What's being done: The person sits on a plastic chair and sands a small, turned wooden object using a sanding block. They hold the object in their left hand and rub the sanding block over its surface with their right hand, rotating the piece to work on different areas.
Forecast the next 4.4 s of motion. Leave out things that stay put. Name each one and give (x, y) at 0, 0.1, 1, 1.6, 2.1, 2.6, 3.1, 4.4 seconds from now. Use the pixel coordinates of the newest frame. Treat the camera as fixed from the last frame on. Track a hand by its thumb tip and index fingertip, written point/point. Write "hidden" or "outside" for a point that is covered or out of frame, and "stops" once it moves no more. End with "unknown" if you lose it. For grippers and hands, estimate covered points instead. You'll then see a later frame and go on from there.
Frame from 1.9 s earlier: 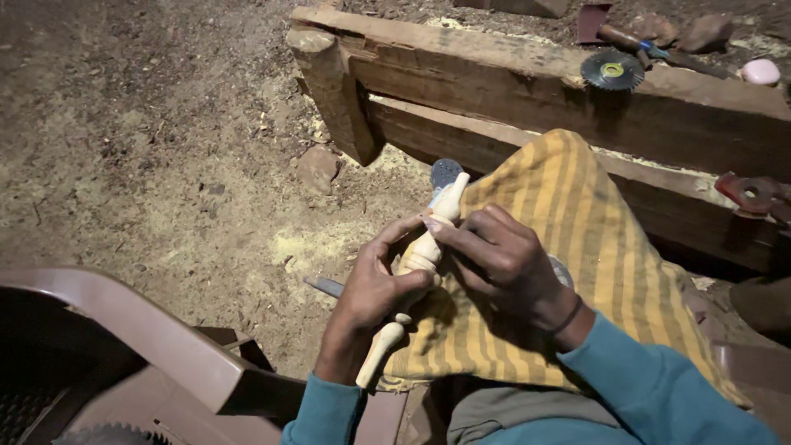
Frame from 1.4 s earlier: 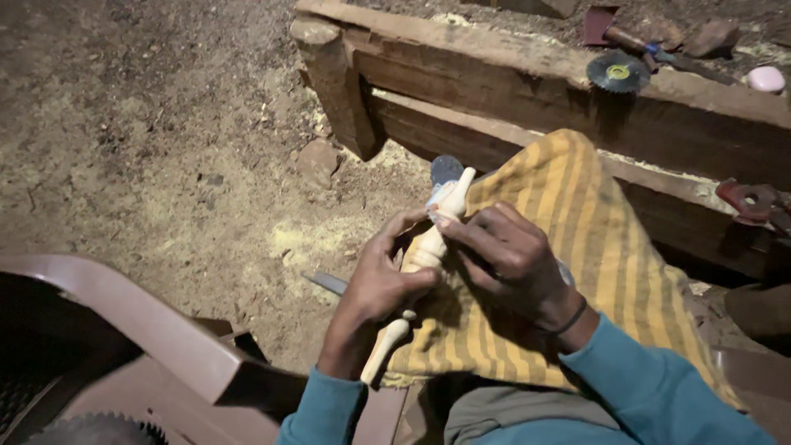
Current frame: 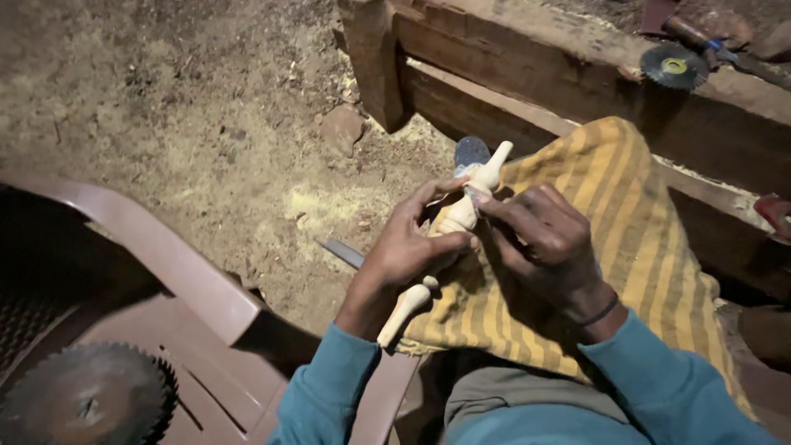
pale turned wooden spindle: (454, 225) (453, 228) (448, 227) (448, 227) (448, 225) (456, 225) (455, 224) (443, 241)
small folded sandpaper piece: (476, 194) (476, 195) (471, 197) (463, 188) (468, 190) (493, 196) (477, 187) (482, 220)
left hand: (470, 243)/(466, 185) (469, 245)/(466, 184) (469, 244)/(465, 185) (466, 246)/(460, 190) (465, 242)/(464, 187) (474, 242)/(470, 185) (471, 240)/(470, 189) (458, 258)/(452, 201)
right hand: (491, 222)/(483, 198) (492, 224)/(482, 201) (487, 222)/(480, 201) (480, 220)/(471, 197) (486, 221)/(476, 193) (501, 224)/(493, 193) (492, 219)/(486, 190) (500, 247)/(489, 224)

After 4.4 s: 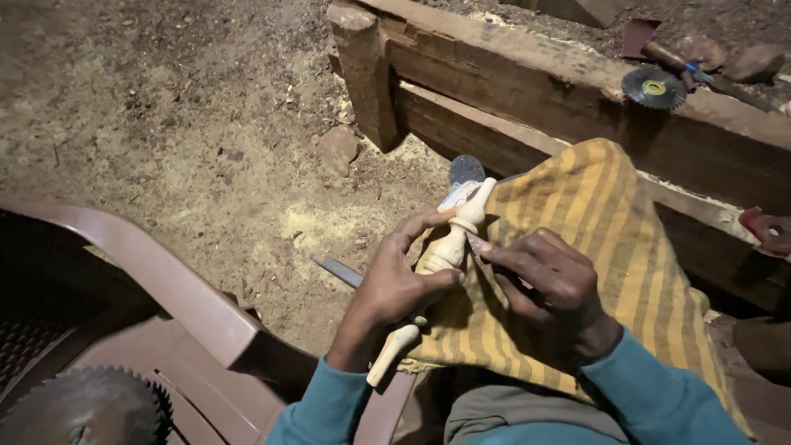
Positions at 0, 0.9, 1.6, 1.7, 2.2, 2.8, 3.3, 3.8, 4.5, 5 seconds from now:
pale turned wooden spindle: (440, 262) (446, 260) (447, 258) (444, 258) (441, 258) (436, 258) (443, 255) (441, 253) (448, 247) (450, 249)
small folded sandpaper piece: (477, 244) (485, 239) (487, 238) (481, 229) (491, 231) (486, 239) (466, 235) (465, 236) (472, 230) (476, 235)
left hand: (455, 279)/(448, 222) (459, 276)/(456, 227) (454, 272)/(455, 225) (455, 270)/(454, 225) (463, 270)/(453, 221) (460, 262)/(449, 216) (465, 267)/(459, 213) (460, 262)/(459, 214) (465, 259)/(461, 214) (467, 261)/(462, 216)
right hand: (496, 269)/(484, 247) (490, 262)/(484, 238) (491, 260)/(487, 241) (488, 258)/(488, 242) (503, 249)/(507, 228) (499, 253)/(495, 236) (481, 255)/(471, 233) (478, 253)/(469, 231) (487, 251)/(479, 225) (489, 255)/(481, 232)

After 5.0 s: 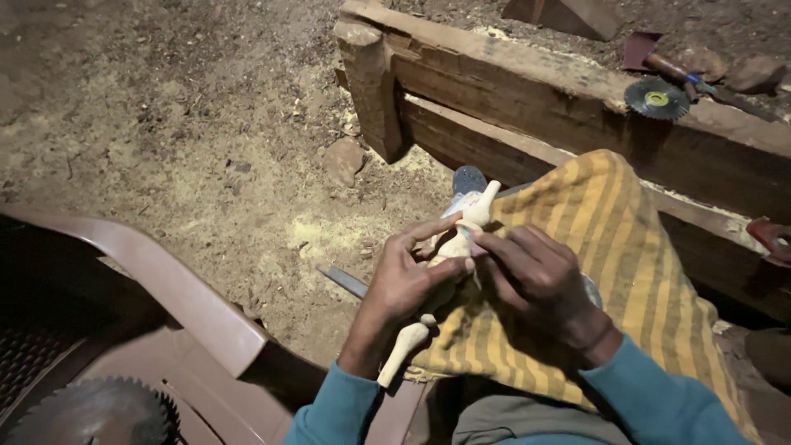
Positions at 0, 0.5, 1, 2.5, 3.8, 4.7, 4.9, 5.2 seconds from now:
small folded sandpaper piece: (473, 241) (460, 236) (474, 241) (467, 243) (457, 239) (467, 242) (463, 245) (456, 237)

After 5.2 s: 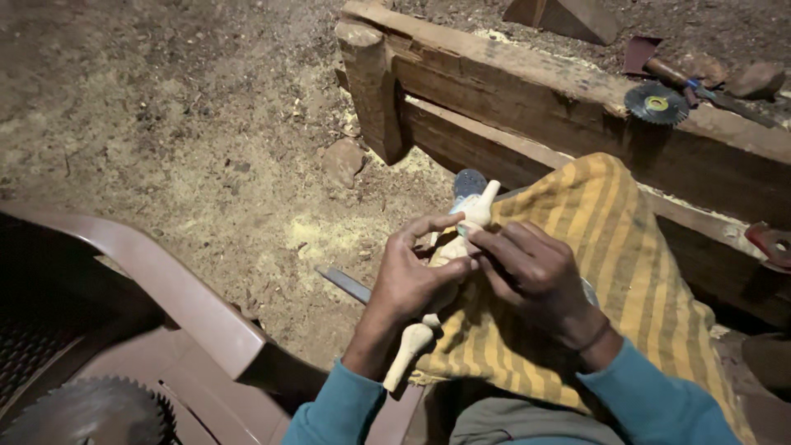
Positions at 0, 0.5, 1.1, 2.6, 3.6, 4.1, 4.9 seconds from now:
small folded sandpaper piece: (467, 235) (482, 247) (472, 240) (475, 243) (476, 245) (467, 234) (481, 240)

